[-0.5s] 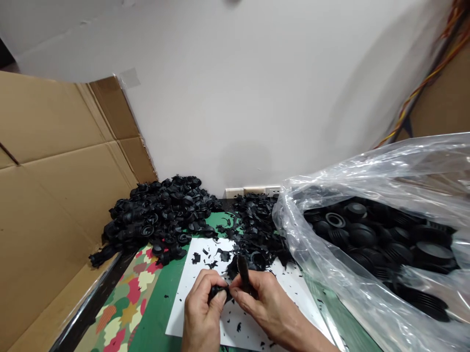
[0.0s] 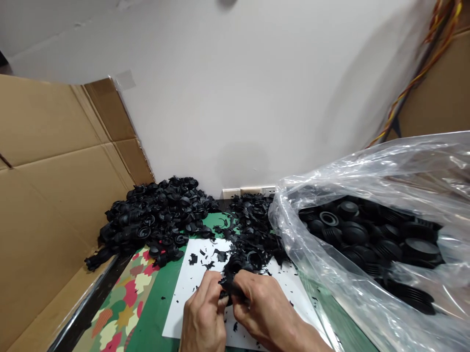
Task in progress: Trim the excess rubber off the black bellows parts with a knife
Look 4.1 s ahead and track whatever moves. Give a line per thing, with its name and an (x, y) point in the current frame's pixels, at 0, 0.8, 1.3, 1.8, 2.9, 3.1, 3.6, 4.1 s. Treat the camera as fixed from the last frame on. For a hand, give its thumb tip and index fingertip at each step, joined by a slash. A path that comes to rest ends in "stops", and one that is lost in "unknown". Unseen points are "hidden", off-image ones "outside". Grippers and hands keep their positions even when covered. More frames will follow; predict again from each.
black-handled trimming knife: (234, 289) (254, 268) (241, 287) (248, 274) (247, 273) (251, 271) (267, 263) (261, 271)
black rubber bellows: (224, 288) (208, 289) (215, 274) (222, 279) (221, 284) (221, 284) (220, 286) (221, 288)
left hand: (215, 297)/(231, 298) (212, 286)/(213, 283) (212, 264)/(215, 272) (230, 286)/(218, 268) (226, 290)/(222, 279) (223, 290)/(222, 281) (223, 289)/(223, 285) (225, 290)/(226, 287)
right hand: (246, 298)/(241, 303) (240, 273)/(245, 289) (231, 293)/(223, 287) (230, 280)/(230, 289) (225, 278)/(236, 294) (230, 273)/(237, 285) (243, 268)/(238, 259) (235, 278)/(235, 276)

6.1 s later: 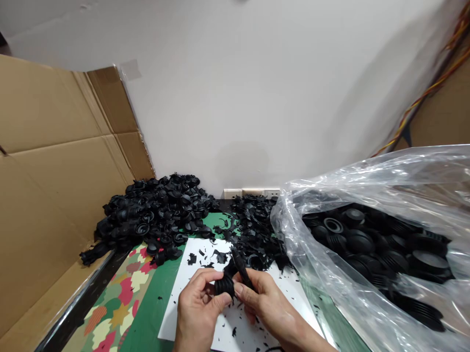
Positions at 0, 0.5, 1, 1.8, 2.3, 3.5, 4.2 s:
black-handled trimming knife: (243, 272) (243, 273) (241, 273) (238, 273) (237, 273) (236, 275) (267, 260)
left hand: (227, 293)/(223, 277) (225, 294)/(223, 277) (224, 297)/(220, 277) (223, 294)/(218, 274) (220, 293)/(218, 278) (218, 288)/(219, 286) (218, 290)/(218, 289)
right hand: (229, 282)/(236, 292) (227, 281)/(235, 291) (225, 280)/(233, 290) (221, 281)/(231, 290) (219, 285)/(229, 293) (218, 285)/(229, 296) (254, 260)/(246, 265)

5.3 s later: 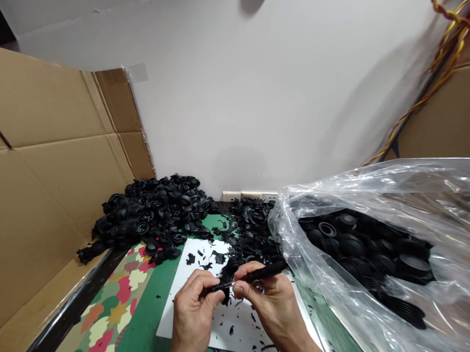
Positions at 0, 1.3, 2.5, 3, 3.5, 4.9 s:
black-handled trimming knife: (259, 274) (262, 273) (259, 256) (286, 271) (360, 260) (268, 262)
black rubber bellows: (220, 289) (220, 292) (221, 297) (262, 272) hidden hidden
left hand: (221, 289)/(222, 291) (223, 291)/(222, 292) (222, 295)/(221, 296) (224, 300)/(218, 271) (238, 272)/(247, 277) (218, 262)/(217, 271)
right hand: (233, 280)/(237, 281) (236, 281)/(239, 280) (247, 260)/(245, 265) (269, 277)/(269, 283) (327, 257)/(325, 250) (242, 260)/(244, 258)

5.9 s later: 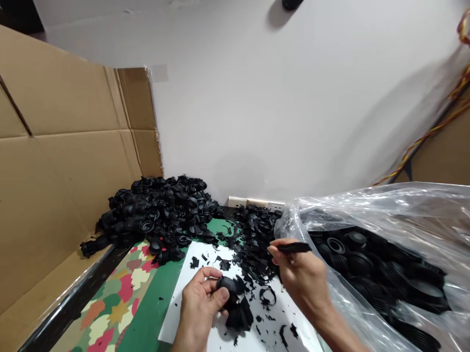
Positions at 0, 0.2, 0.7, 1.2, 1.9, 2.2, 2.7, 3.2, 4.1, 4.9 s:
black-handled trimming knife: (289, 248) (283, 258) (276, 285) (253, 297) (262, 267) (249, 281) (231, 286) (245, 268) (248, 284) (240, 284)
black rubber bellows: (227, 289) (227, 286) (228, 287) (228, 287) (222, 278) (224, 279) (222, 286) (226, 285) (228, 283) (228, 292)
black rubber bellows with ragged flash: (239, 314) (243, 308) (241, 310) (240, 310) (240, 291) (237, 297) (232, 304) (235, 304) (241, 301) (240, 301)
left hand: (234, 285)/(222, 277) (233, 284)/(219, 275) (235, 287)/(221, 279) (229, 281)/(216, 280) (222, 272)/(211, 278) (224, 275)/(210, 278) (229, 285)/(216, 284) (226, 281)/(216, 281) (227, 276)/(217, 263) (227, 277)/(229, 285)
right hand: (270, 247)/(269, 249) (262, 257)/(262, 261) (249, 285)/(248, 282) (254, 287)/(243, 300) (253, 271)/(247, 271) (240, 277)/(238, 291) (241, 288)/(233, 293) (251, 276)/(246, 278) (238, 282)/(234, 288) (233, 282)/(238, 294)

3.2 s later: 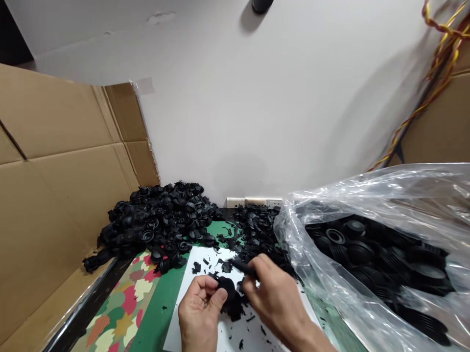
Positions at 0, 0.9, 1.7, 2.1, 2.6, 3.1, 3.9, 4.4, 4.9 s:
black-handled trimming knife: (245, 269) (248, 285) (240, 285) (235, 274) (259, 248) (243, 283) (259, 275) (242, 284) (234, 267)
black rubber bellows: (226, 288) (228, 286) (228, 295) (223, 294) (220, 303) (218, 284) (222, 278) (225, 284) (223, 288)
black rubber bellows with ragged flash: (235, 307) (242, 303) (241, 303) (235, 293) (253, 273) (255, 284) (261, 304) stops
left hand: (226, 284)/(216, 285) (226, 279)/(218, 266) (225, 280)/(229, 287) (227, 282)/(226, 285) (219, 293)/(221, 287) (218, 277)/(219, 271) (221, 273)/(221, 268) (232, 279)/(226, 276) (229, 285)/(227, 288)
right hand: (251, 277)/(246, 279) (238, 284)/(235, 291) (233, 284)/(238, 296) (232, 280)/(237, 290) (252, 247)/(252, 252) (232, 287)/(232, 294) (235, 277)/(231, 267) (239, 277)/(234, 289) (231, 271)/(236, 279)

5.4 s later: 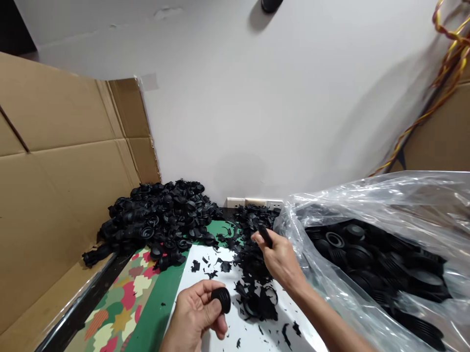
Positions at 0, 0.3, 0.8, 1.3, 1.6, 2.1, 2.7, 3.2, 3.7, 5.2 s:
black-handled trimming knife: (266, 238) (267, 257) (252, 308) (239, 309) (271, 265) (269, 259) (265, 266) (278, 264) (273, 274) (272, 260)
black rubber bellows: (221, 300) (221, 289) (228, 285) (232, 291) (226, 287) (219, 278) (223, 278) (230, 287) (236, 291) (223, 280)
left hand: (227, 296)/(227, 290) (225, 286)/(225, 276) (232, 282)/(230, 272) (240, 287)/(233, 281) (230, 279)/(226, 269) (220, 268)/(223, 266) (219, 266)/(224, 278) (227, 277)/(230, 273) (232, 283)/(236, 279) (220, 276)/(223, 264)
right hand: (256, 231)/(256, 241) (256, 253)/(253, 260) (246, 283)/(234, 286) (253, 280)/(245, 289) (264, 261)/(259, 262) (258, 254)/(249, 262) (256, 262)/(245, 271) (251, 268)/(250, 262) (246, 275)/(246, 277) (250, 263)/(251, 265)

